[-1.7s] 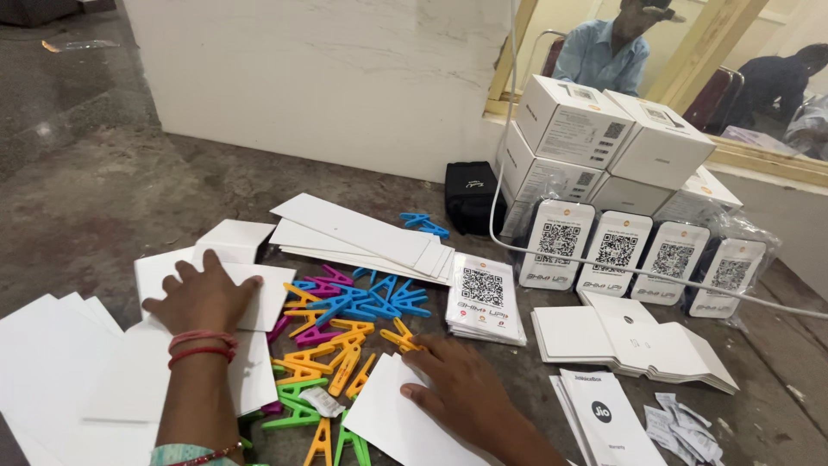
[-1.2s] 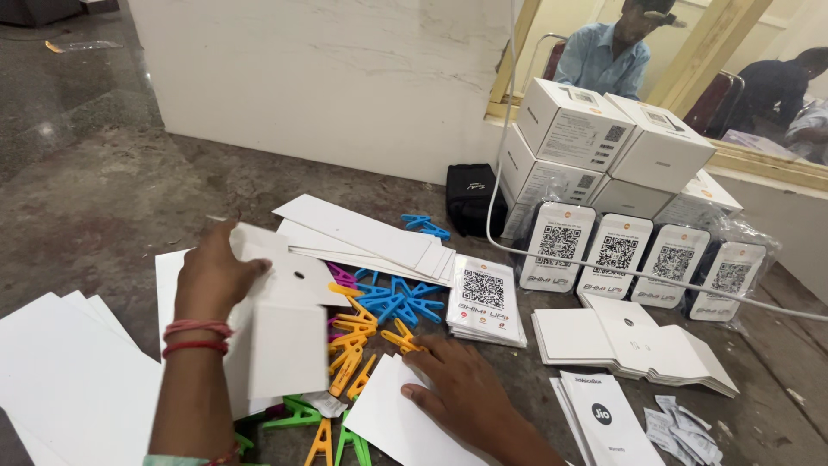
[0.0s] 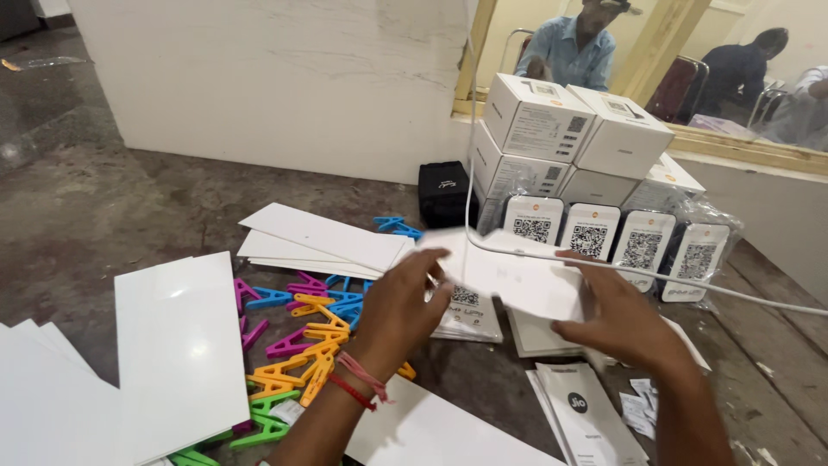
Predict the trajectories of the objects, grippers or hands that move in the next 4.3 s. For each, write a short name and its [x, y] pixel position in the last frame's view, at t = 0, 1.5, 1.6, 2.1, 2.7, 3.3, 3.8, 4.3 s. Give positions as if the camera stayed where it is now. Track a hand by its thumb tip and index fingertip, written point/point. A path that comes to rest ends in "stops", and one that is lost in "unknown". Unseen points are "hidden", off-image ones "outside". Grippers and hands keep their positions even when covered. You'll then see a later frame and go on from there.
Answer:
white die-cut cardboard insert: [511, 274] [636, 326] [632, 323] [617, 319] [620, 328] stops
left hand: [450, 295]/[447, 254] [576, 368]/[553, 299] [577, 363]/[550, 299] [566, 359]/[541, 296] [321, 330]/[296, 275] [264, 324]/[236, 283] [298, 427]/[307, 394] [316, 411]/[326, 363]
right hand: [550, 336]/[564, 259] [673, 342]/[678, 314] [663, 349]/[666, 319] [644, 330]/[645, 306] [370, 422]/[371, 371] [347, 460]/[356, 379] [362, 444]/[374, 373] [363, 433]/[372, 378]

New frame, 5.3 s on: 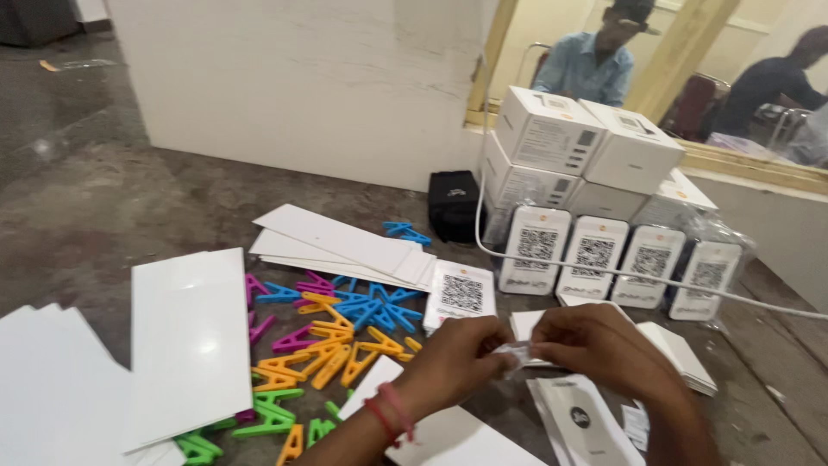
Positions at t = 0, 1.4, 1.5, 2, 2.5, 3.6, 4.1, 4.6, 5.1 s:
white rectangular card: [433, 434] [427, 420] [427, 415] [357, 369] [290, 333] [372, 379] [415, 384] [523, 307] [532, 292]
stack of white cards: [336, 258] [336, 258] [336, 258] [336, 258] [336, 258] [336, 258] [336, 258] [336, 258] [321, 248]
white card with small dot: [331, 237] [331, 237] [331, 237] [331, 237] [331, 237] [331, 237] [331, 237] [331, 237] [316, 226]
left hand: [511, 363]/[507, 353] [454, 464]/[485, 413] [437, 452]/[462, 408] [347, 414]/[364, 336] [285, 385]/[301, 311] [343, 420]/[371, 362] [387, 419]/[408, 368] [429, 253]/[415, 235] [425, 254]/[418, 245]
right hand: [538, 355]/[541, 351] [518, 357]/[516, 344] [502, 374]/[505, 361] [469, 402]/[479, 387] [422, 451]/[431, 401] outside/[421, 367] [462, 440]/[441, 335] [533, 309]/[552, 283] [555, 306]/[575, 282]

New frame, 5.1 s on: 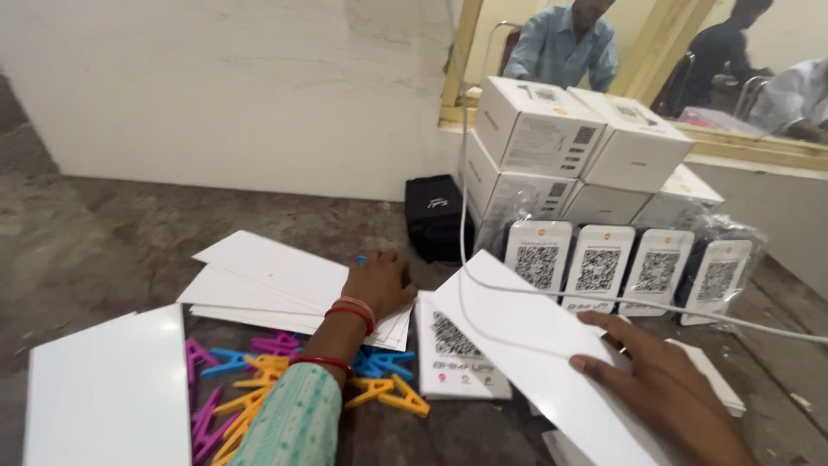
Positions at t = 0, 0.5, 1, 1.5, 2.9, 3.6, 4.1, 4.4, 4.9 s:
white rectangular card: [550, 356] [558, 462] outside [555, 432] [402, 460] [336, 432] [346, 393] [252, 463] outside
stack of white cards: [285, 298] [203, 346] [215, 367] stops
white card with small dot: [278, 268] [237, 312] [227, 310] stops
pile of colorful clothespins: [291, 375] [299, 442] outside outside stops
left hand: [412, 288]/[403, 276] [358, 381]/[347, 367] [397, 434]/[379, 380] [439, 408]/[418, 342] [409, 345]/[402, 320] [398, 403]/[382, 390] outside/[365, 460] outside/[378, 454] outside/[379, 436]
right hand: [574, 361]/[593, 324] [557, 372]/[572, 327] [557, 376]/[557, 328] [579, 355]/[559, 329] [471, 387]/[468, 330] [447, 356]/[446, 315] [456, 352]/[448, 327] [420, 381]/[418, 346] [400, 433]/[391, 398]

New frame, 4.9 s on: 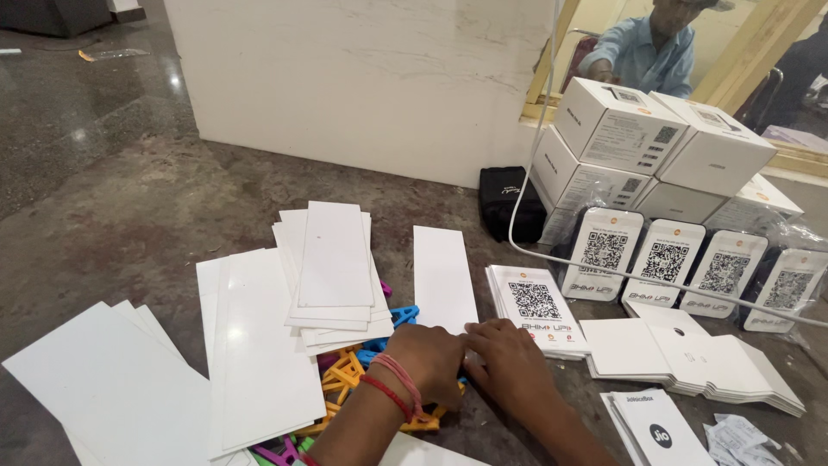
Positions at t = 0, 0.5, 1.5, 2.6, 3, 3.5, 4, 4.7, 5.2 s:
white rectangular card: [444, 281] [458, 282] [459, 271] [459, 271] [459, 271] hidden hidden hidden hidden
white creased rectangular card: [427, 453] [427, 453] [384, 454] [452, 350] [501, 295] [463, 283] [458, 286] stops
left hand: [448, 402]/[452, 365] [453, 355]/[438, 338] [516, 452]/[506, 446] [463, 300]/[464, 297] [454, 275]/[441, 252] [453, 332]/[435, 324] [429, 334]/[429, 325] [423, 333]/[423, 333] [417, 336]/[419, 330]
right hand: [468, 366]/[462, 339] [467, 352]/[468, 332] [470, 353]/[466, 332] [527, 331]/[525, 330] [555, 297]/[543, 296] [498, 327]/[496, 304] [475, 361]/[482, 322] [480, 355]/[477, 336] [481, 353]/[475, 339]

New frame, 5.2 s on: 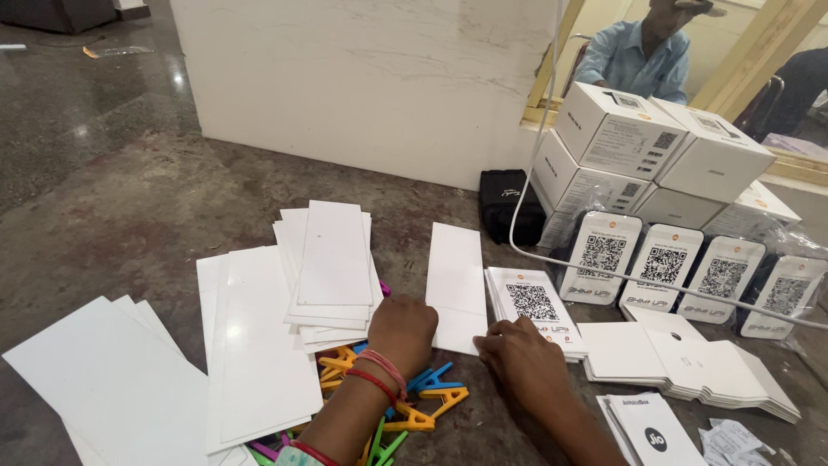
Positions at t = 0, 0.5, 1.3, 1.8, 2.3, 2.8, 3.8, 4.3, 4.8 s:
white card with small dot: [334, 252] [334, 252] [334, 252] [334, 252] [334, 252] [336, 247] [400, 234] [431, 223] [451, 279]
left hand: [418, 336]/[419, 331] [420, 331]/[423, 331] [419, 329]/[423, 329] [417, 333]/[419, 334] [410, 305]/[413, 301] [382, 288]/[337, 271] [408, 289]/[413, 259] [412, 272]/[413, 261] [481, 342]/[475, 333]
right hand: [481, 355]/[475, 340] [482, 353]/[477, 342] [480, 352]/[480, 346] [481, 353]/[482, 349] [473, 349]/[470, 330] [406, 403]/[404, 353] [419, 379]/[421, 338] [452, 338]/[449, 309] [495, 317]/[473, 322]

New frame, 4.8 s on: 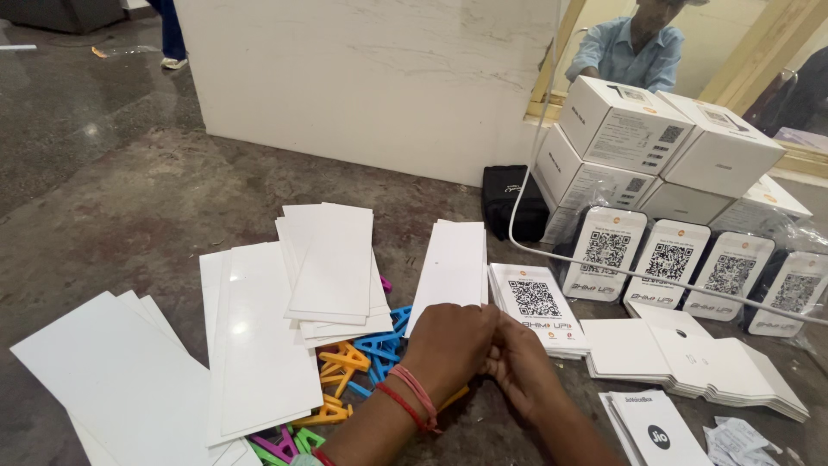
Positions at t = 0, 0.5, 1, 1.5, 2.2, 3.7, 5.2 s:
white rectangular card: [333, 260] [333, 260] [333, 260] [333, 260] [334, 245] [375, 227] [454, 267]
left hand: [482, 338]/[476, 329] [464, 323]/[440, 304] [455, 331]/[430, 314] [452, 334]/[431, 317] [400, 279]/[382, 263] [380, 272]/[379, 271] [433, 300]/[418, 302]
right hand: [496, 313]/[475, 317] [490, 321]/[485, 308] [477, 337]/[485, 317] [464, 350]/[476, 330] [438, 367]/[443, 349] [434, 368]/[439, 352] [480, 327]/[485, 303]

